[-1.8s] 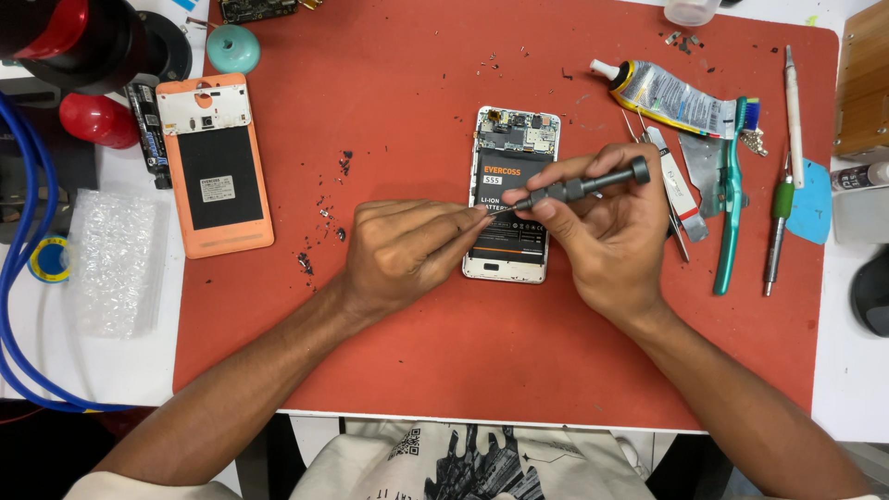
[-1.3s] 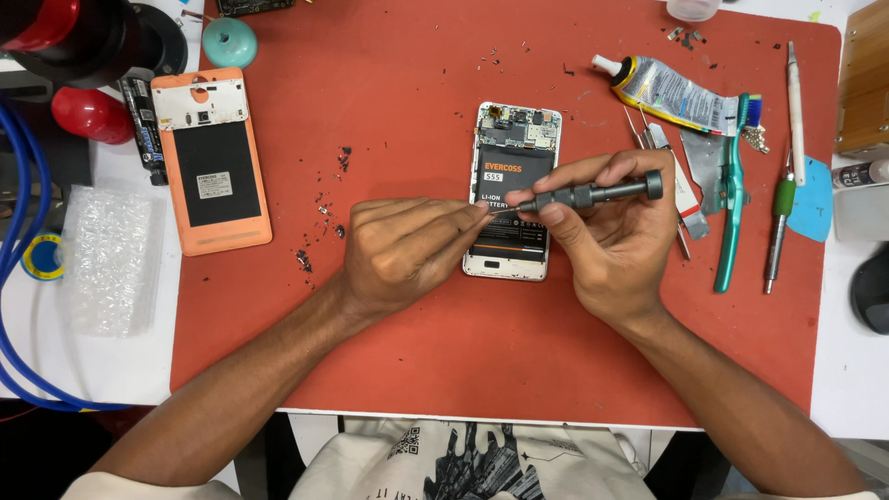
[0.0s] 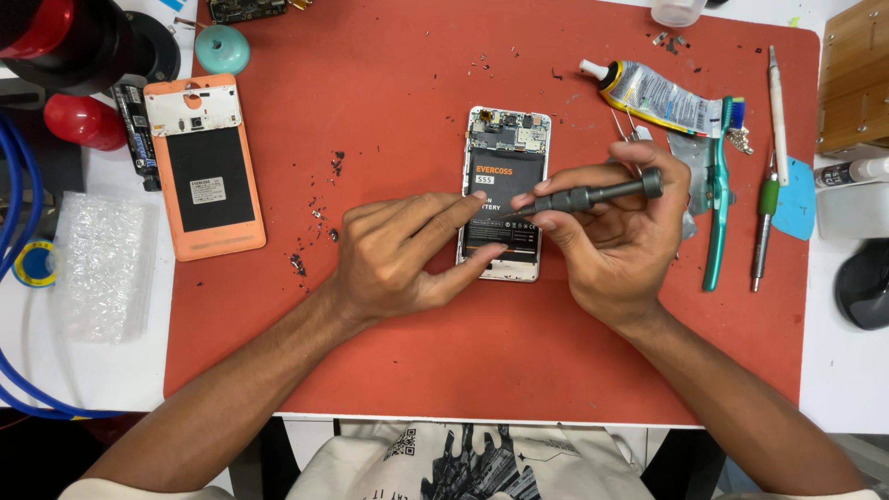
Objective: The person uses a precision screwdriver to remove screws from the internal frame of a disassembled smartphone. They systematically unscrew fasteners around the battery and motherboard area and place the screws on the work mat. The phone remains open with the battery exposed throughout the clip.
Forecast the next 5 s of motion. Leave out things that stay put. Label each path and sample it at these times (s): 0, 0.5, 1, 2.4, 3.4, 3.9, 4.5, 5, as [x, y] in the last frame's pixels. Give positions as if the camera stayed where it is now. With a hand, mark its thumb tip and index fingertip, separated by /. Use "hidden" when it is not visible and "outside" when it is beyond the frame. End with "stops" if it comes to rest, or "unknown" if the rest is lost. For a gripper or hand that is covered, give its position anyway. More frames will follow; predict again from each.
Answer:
dark gray precision screwdriver: [586, 197] [570, 249] [557, 260] [549, 268] [549, 273] [553, 265] [542, 276] [547, 273]
left hand: [502, 245]/[476, 203] [501, 278]/[505, 269] [481, 291]/[503, 277] [480, 282]/[503, 278] [489, 262]/[509, 227] [488, 244]/[498, 214] [493, 267]/[501, 217] [492, 267]/[500, 218]
right hand: [541, 211]/[613, 163] [536, 273]/[612, 237] [522, 287]/[593, 253] [523, 316]/[582, 259] [524, 321]/[575, 262] [532, 302]/[575, 249] [525, 288]/[551, 269] [545, 277]/[569, 263]

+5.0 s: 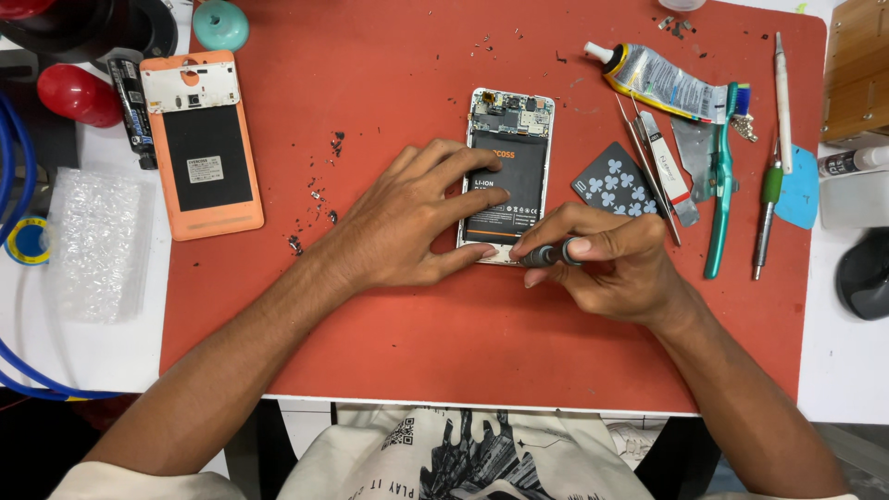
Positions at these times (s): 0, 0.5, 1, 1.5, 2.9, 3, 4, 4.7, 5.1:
dark gray precision screwdriver: [550, 254] [548, 255] [549, 249] [599, 220] [564, 65] [567, 64] [618, 101] [613, 134] [627, 130]
left hand: [494, 250]/[503, 200] [493, 251]/[503, 201] [491, 251]/[504, 200] [494, 237]/[502, 200] [478, 224]/[486, 188] [478, 224]/[488, 188] [531, 115]/[534, 115] [518, 127]/[518, 132] [522, 126]/[524, 128]
right hand: [547, 261]/[574, 241] [550, 257]/[560, 244] [539, 256]/[565, 239] [565, 245]/[643, 183] [534, 70]/[566, 57] [537, 69]/[566, 56] [613, 102]/[624, 80] [577, 138]/[623, 119] [608, 128]/[637, 114]

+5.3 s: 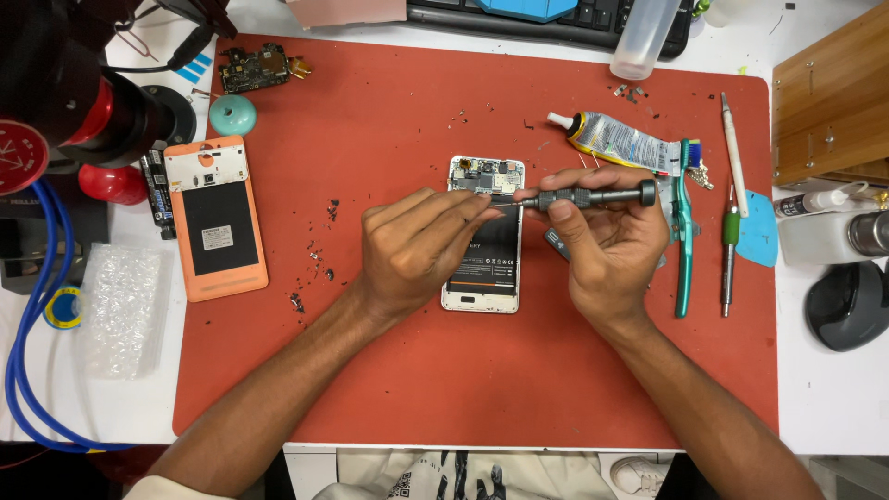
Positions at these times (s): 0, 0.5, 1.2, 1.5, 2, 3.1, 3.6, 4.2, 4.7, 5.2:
dark gray precision screwdriver: [578, 199] [574, 200] [569, 209] [570, 209] [573, 209] [574, 208] [578, 206] [575, 211] [569, 216] [548, 237]
left hand: [490, 203]/[491, 202] [489, 203]/[491, 205] [485, 204]/[484, 205] [486, 203]/[485, 202] [490, 205]/[484, 205] [493, 213]/[478, 202] [491, 209]/[488, 216] [487, 209]/[486, 215] [485, 208]/[486, 211] [470, 235]/[470, 201]
right hand: [558, 198]/[584, 184] [556, 200]/[581, 184] [541, 211]/[575, 196] [544, 208]/[579, 195] [548, 207]/[580, 193] [551, 208]/[582, 194] [551, 206]/[580, 191] [546, 211]/[581, 196] [539, 217]/[571, 203] [523, 259]/[595, 198]

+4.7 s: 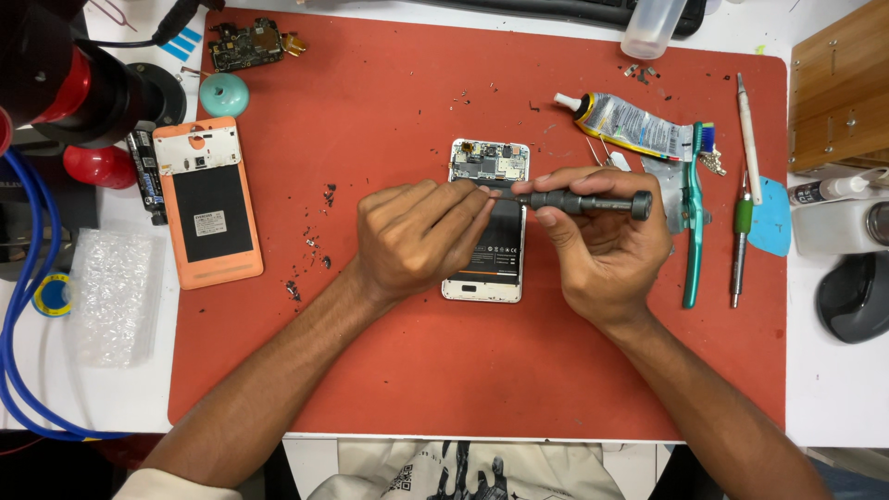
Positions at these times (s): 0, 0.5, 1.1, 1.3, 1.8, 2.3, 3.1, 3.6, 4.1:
dark gray precision screwdriver: [576, 201] [554, 224] [528, 258] [522, 264] [512, 275] stops
left hand: [488, 193]/[489, 196] [472, 222]/[472, 185] [460, 305]/[495, 178] [459, 304]/[497, 179] [468, 290]/[496, 250] [472, 292]/[497, 250] [473, 306]/[508, 246] [460, 277]/[501, 249] [459, 272]/[498, 246]
right hand: [545, 202]/[579, 187] [527, 246]/[605, 182] [512, 275]/[560, 247] [505, 277]/[554, 257] [494, 295]/[533, 271] [494, 306]/[540, 269] [507, 285]/[543, 271] [504, 290]/[543, 265] [494, 311]/[540, 266]

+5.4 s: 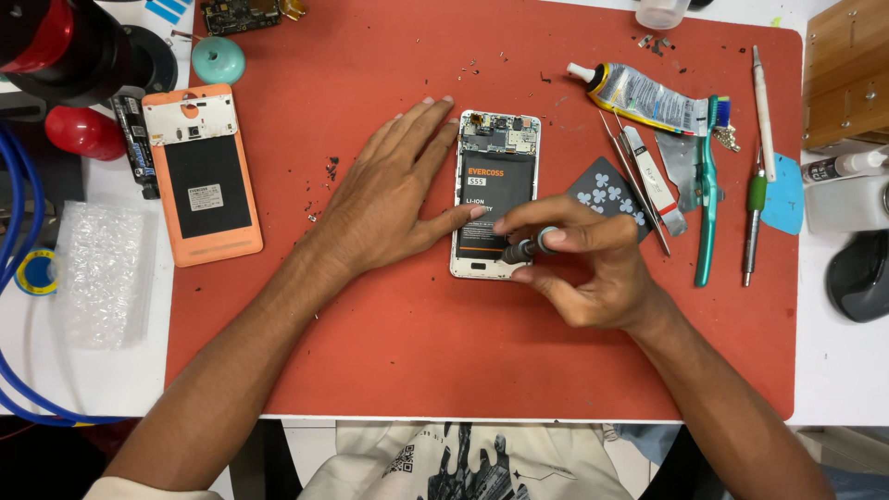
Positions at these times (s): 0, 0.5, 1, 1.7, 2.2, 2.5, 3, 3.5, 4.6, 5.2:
dark gray precision screwdriver: [529, 249] [531, 247] [530, 248] [524, 254] [526, 249] [529, 247] [527, 248] [525, 244] [562, 87] [521, 66]
left hand: [481, 209]/[457, 119] [481, 210]/[456, 119] [482, 209]/[455, 119] [480, 209]/[456, 119] [478, 240]/[460, 120] [470, 265]/[460, 120] [469, 266]/[462, 123] [470, 263]/[463, 125] [420, 153]/[429, 154] [432, 149]/[413, 152]
right hand: [518, 267]/[554, 236] [511, 285]/[564, 237] [508, 294]/[561, 242] [523, 266]/[540, 247] [515, 269]/[543, 238] [528, 250]/[553, 236] [522, 254]/[550, 237] [518, 251]/[554, 236] [533, 94]/[574, 80] [489, 75]/[528, 55]

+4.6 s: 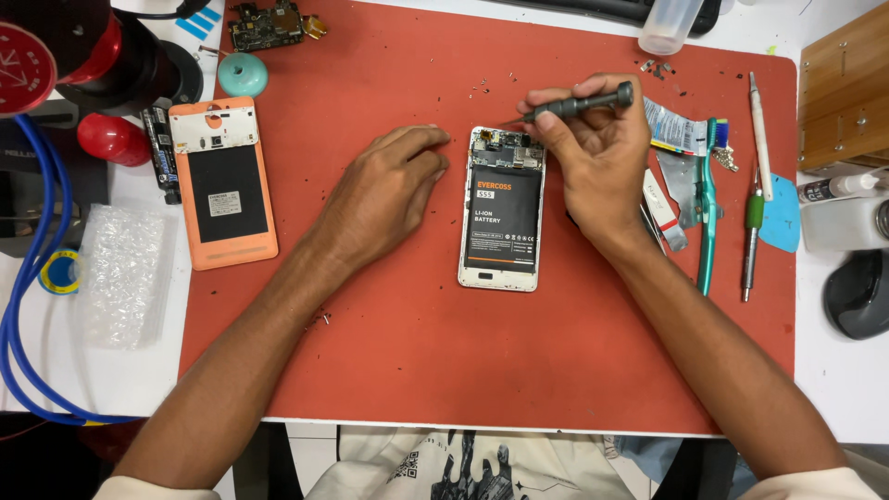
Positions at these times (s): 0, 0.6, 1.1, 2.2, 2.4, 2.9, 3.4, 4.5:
dark gray precision screwdriver: [569, 107] [530, 87] [566, 157] [580, 186] [576, 188] [576, 191] [584, 184] [485, 273]
left hand: [432, 166]/[440, 167] [444, 162]/[426, 164] [481, 184]/[479, 173] [494, 205]/[487, 199] [493, 207]/[488, 199] [494, 204]/[484, 203] [471, 213]/[489, 165] [467, 261]/[474, 148]
right hand: [542, 113]/[581, 101] [500, 94]/[538, 76] [546, 167]/[586, 146] [558, 196]/[602, 175] [554, 196]/[599, 178] [545, 197]/[596, 182] [554, 195]/[616, 143] [476, 289]/[509, 268]

